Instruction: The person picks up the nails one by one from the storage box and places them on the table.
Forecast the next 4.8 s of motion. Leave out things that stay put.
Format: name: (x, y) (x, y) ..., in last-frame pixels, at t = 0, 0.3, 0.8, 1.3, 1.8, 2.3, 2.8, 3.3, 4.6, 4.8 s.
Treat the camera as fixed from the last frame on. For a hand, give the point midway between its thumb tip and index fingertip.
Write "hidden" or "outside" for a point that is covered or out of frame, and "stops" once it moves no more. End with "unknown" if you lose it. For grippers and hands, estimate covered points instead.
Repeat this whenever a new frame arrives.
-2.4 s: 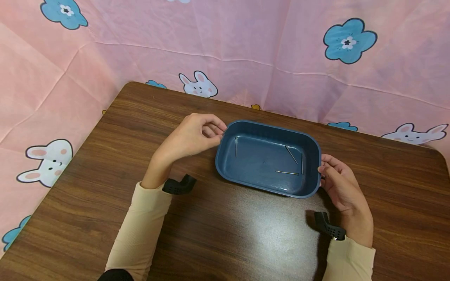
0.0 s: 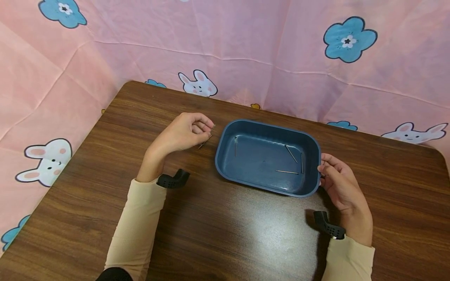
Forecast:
left hand: (203, 132) (202, 132) (201, 132) (198, 132) (196, 131) (196, 132) stops

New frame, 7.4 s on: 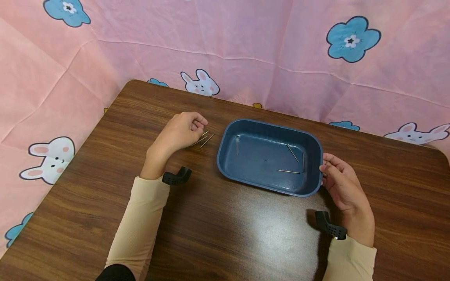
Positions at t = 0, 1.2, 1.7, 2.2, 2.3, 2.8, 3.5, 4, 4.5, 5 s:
left hand: (196, 128) (206, 127) (210, 126) (218, 126) (221, 127) (227, 130) (232, 131) (236, 138) (240, 140) (241, 142)

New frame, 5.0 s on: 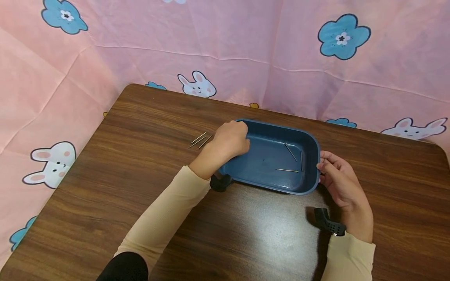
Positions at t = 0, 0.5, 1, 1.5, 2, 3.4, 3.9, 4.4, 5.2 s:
thin metal nail: hidden hidden hidden hidden hidden hidden (251, 140) (242, 141) (239, 139)

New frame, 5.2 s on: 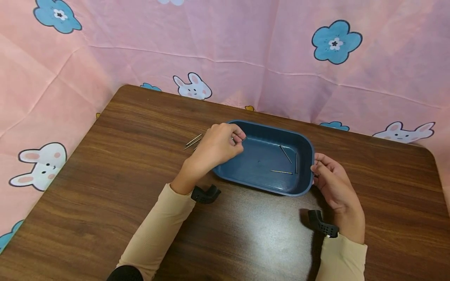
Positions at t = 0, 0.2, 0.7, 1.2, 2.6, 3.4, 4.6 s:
left hand: (235, 143) (235, 142) (235, 142) (232, 140) (225, 136) (217, 132) (210, 130)

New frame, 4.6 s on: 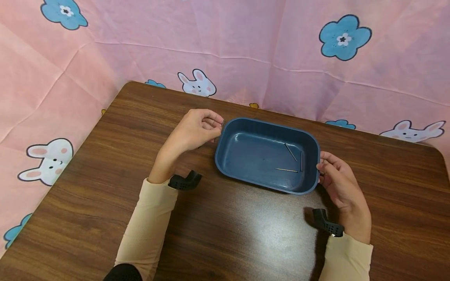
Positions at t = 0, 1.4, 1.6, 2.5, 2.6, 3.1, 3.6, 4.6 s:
left hand: (214, 127) (208, 127) (207, 127) (206, 128) (205, 128) (205, 127) (203, 128) (199, 127)

